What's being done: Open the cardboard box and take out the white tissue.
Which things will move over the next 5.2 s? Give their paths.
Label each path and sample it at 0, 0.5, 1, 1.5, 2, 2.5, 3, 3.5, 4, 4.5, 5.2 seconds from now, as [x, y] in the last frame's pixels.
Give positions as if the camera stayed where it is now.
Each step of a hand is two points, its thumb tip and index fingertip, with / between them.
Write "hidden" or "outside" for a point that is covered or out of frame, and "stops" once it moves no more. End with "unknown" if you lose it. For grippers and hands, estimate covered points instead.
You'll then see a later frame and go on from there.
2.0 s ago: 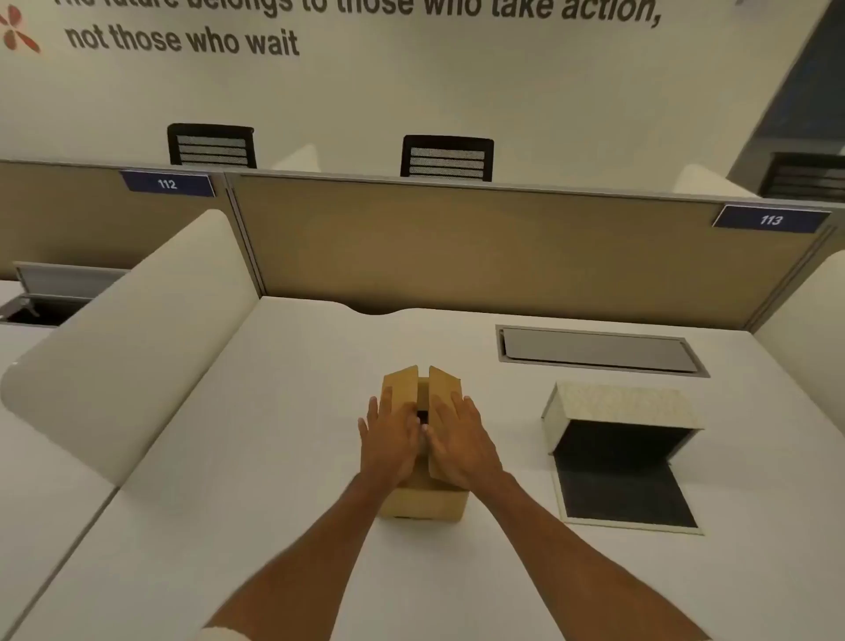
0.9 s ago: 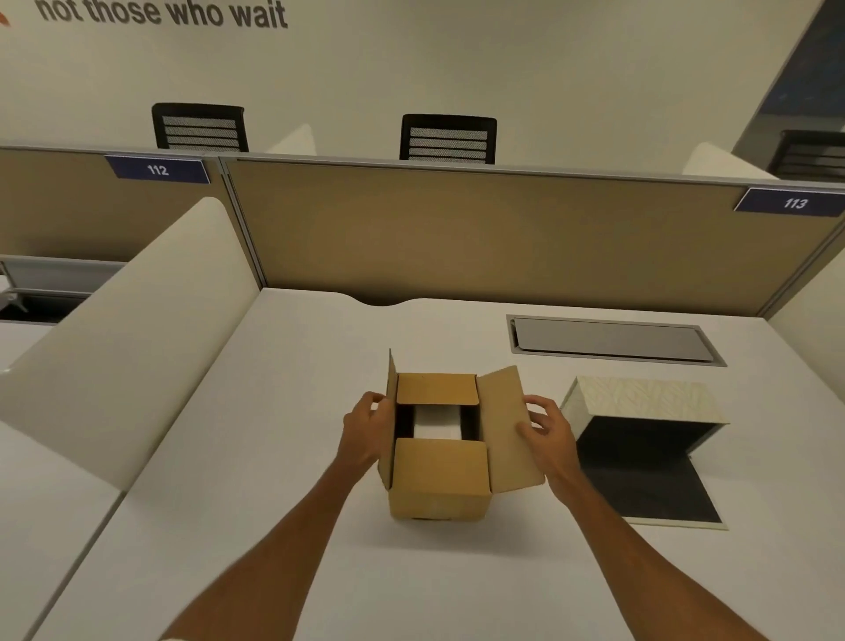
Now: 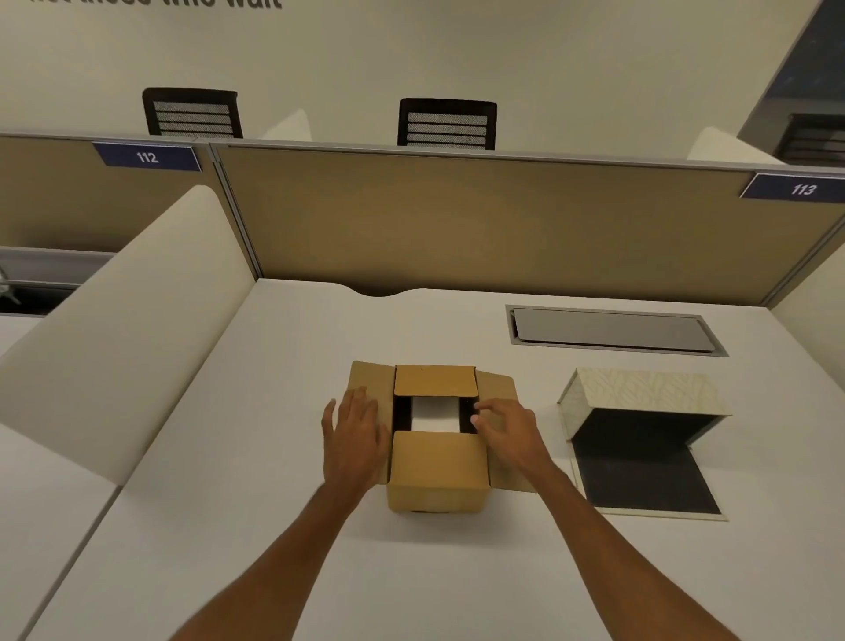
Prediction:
brown cardboard box: [437, 439] [438, 440] [436, 453] [434, 458] [436, 446] [437, 445] [437, 441] [437, 440] [438, 440] [437, 441] [439, 451]
stack of white tissues: [434, 416] [434, 416] [434, 416] [434, 416] [434, 416] [434, 416] [432, 426] [429, 429] [428, 427] [418, 422] [428, 393]
left hand: [377, 422]/[373, 406] [402, 422]/[398, 385] [425, 518]/[411, 420] [416, 542]/[391, 425] [417, 530]/[395, 420] [419, 524]/[392, 409] [424, 520]/[396, 404] stops
right hand: [475, 414]/[474, 407] [466, 420]/[467, 439] [470, 419]/[482, 405] [451, 399]/[456, 372] [455, 349]/[479, 335] [455, 356]/[460, 353] [425, 418]/[463, 407] [427, 426]/[448, 438] [422, 428]/[441, 434] [409, 422]/[432, 429] [432, 386]/[451, 385]

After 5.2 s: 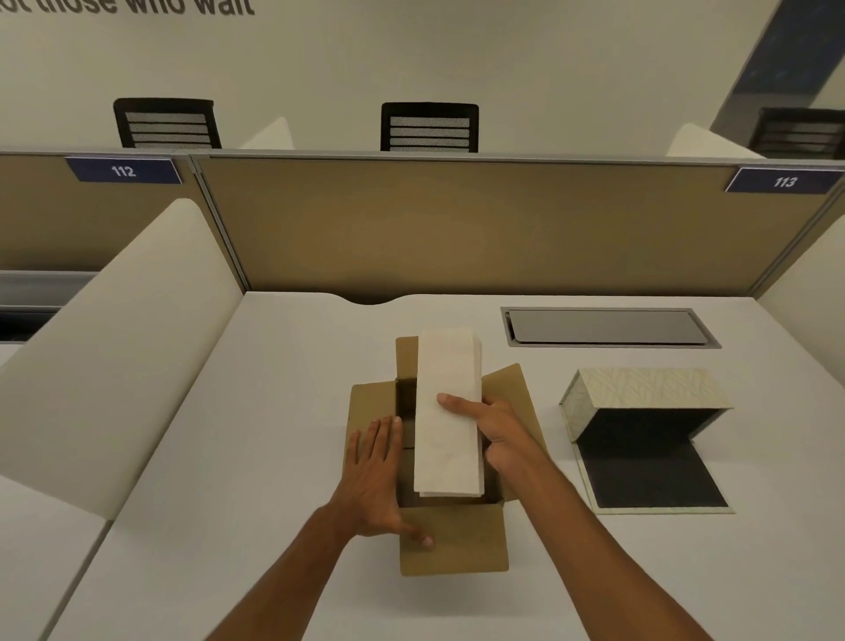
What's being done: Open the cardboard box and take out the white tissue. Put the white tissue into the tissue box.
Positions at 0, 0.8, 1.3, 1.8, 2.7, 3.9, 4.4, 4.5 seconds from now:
brown cardboard box: [446, 463] [436, 445] stops
stack of white tissues: [449, 414] [703, 402] [812, 437] [779, 440] [713, 451] [728, 460] [743, 458] [748, 459]
left hand: [439, 535]/[398, 415] [553, 421]/[488, 376] [686, 411]/[694, 443] [696, 452]/[668, 453] [642, 447]/[606, 452] [625, 455]/[607, 465] [658, 467]/[589, 449] [649, 447]/[591, 460]
right hand: [438, 397]/[457, 395] [680, 385]/[676, 384] [759, 410]/[738, 419] [751, 418]/[717, 421] [727, 451]/[727, 460] [714, 463]/[716, 465] stops

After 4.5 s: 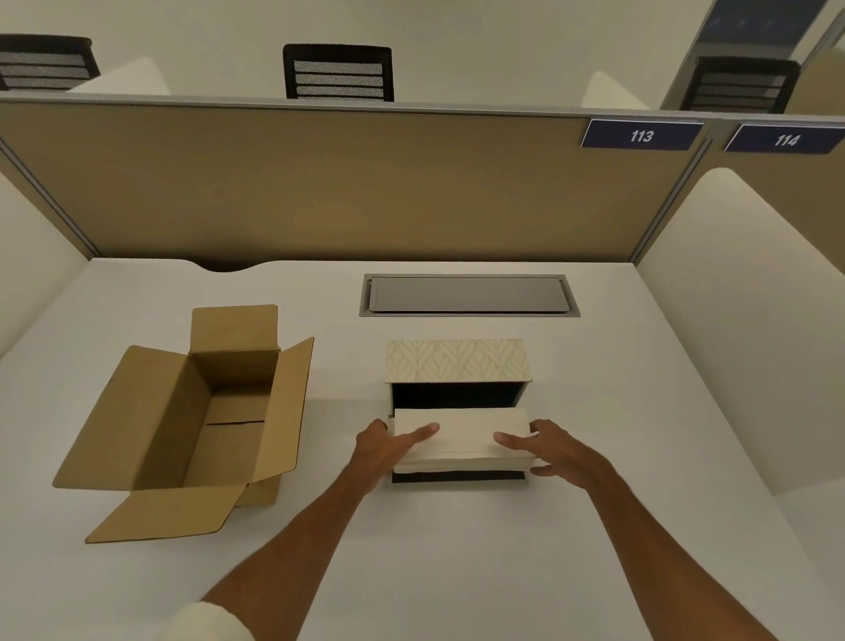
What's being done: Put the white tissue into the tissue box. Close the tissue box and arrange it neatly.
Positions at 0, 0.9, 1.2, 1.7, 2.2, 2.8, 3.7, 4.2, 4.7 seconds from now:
stack of white tissues: [461, 439] [459, 435] [458, 434] [461, 460] [461, 460] [461, 460] [461, 460] [461, 460] hidden
patterned cream tissue box: [457, 394] [457, 394] [457, 394] [458, 390] [460, 395] [460, 419] [463, 431] [463, 433] [462, 442]
left hand: [432, 422]/[394, 434] [394, 398]/[395, 429] [387, 395]/[394, 427] [380, 366]/[378, 374] [383, 374]/[385, 391] [379, 402]/[386, 424] [384, 404]/[395, 439] [400, 408]/[399, 438] [396, 441]/[397, 463]
right hand: [496, 435]/[519, 434] [502, 416]/[522, 430] [527, 395]/[527, 426] [530, 370]/[530, 377] [532, 386]/[529, 397] [533, 421]/[533, 425] [538, 420]/[533, 444] [530, 411]/[529, 441] [526, 447]/[527, 463]

